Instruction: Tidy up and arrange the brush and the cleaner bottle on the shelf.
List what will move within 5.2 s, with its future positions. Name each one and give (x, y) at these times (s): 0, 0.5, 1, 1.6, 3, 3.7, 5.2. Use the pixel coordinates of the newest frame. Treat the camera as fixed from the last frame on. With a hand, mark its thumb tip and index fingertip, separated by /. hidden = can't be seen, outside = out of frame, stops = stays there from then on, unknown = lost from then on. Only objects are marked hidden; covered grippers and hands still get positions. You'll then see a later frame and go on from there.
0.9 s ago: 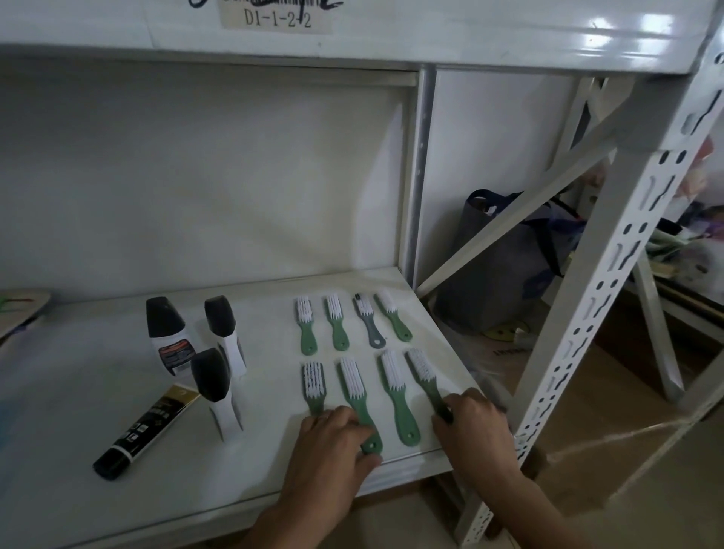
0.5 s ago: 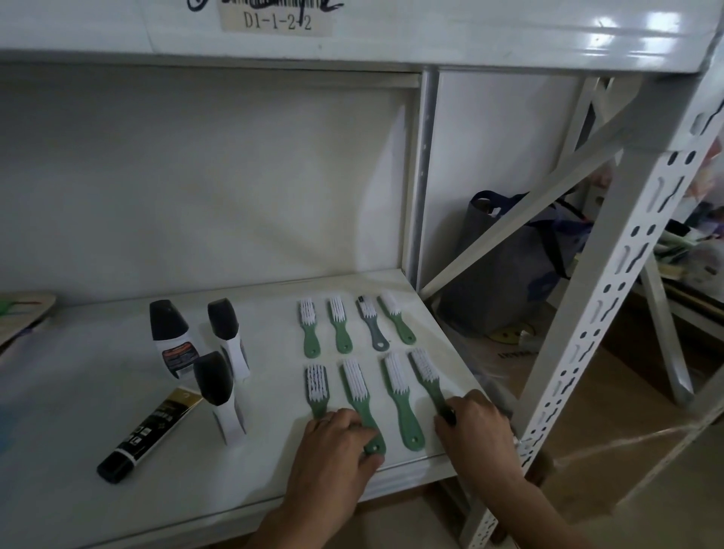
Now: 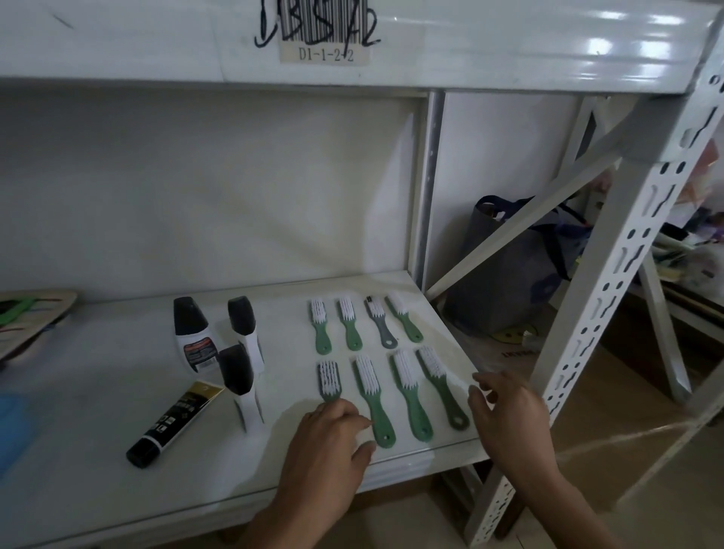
black and yellow tube: (174, 422) (174, 422) (176, 416) (175, 424) (204, 407) (208, 412) (208, 412)
white cleaner bottle with black cap: (242, 387) (242, 387) (242, 387) (256, 384) (283, 392) (288, 397) (288, 397)
white cleaner bottle with black cap: (247, 332) (247, 332) (247, 332) (247, 332) (247, 332) (244, 333) (267, 330)
left hand: (380, 433)/(377, 411) (307, 463)/(309, 466) (181, 423)/(184, 411) (177, 441)/(176, 429) (207, 436)/(211, 409) (201, 367)/(199, 343) (217, 370)/(215, 349)
right hand: (473, 390)/(474, 378) (381, 436)/(383, 436) (357, 415)/(357, 401) (242, 410)/(244, 395) (287, 428)/(278, 408) (256, 363)/(240, 328) (265, 365)/(265, 344)

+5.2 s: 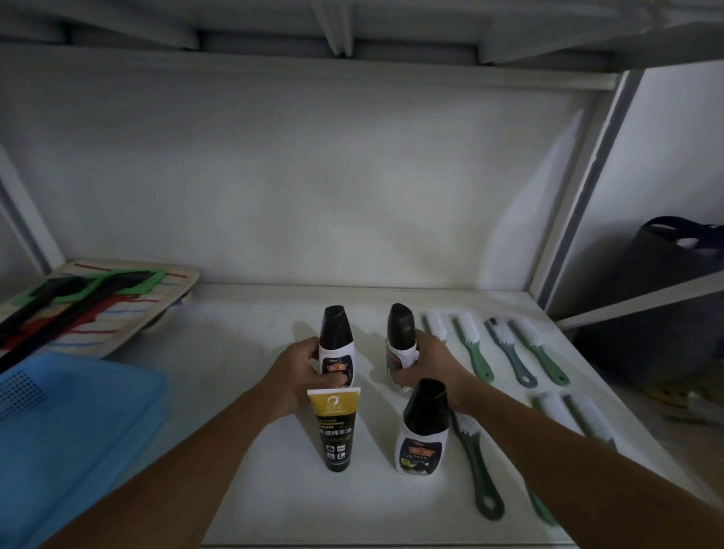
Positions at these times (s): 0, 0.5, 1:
right hand: (397, 385)/(397, 360) (406, 388)/(406, 373) (410, 387)/(406, 373)

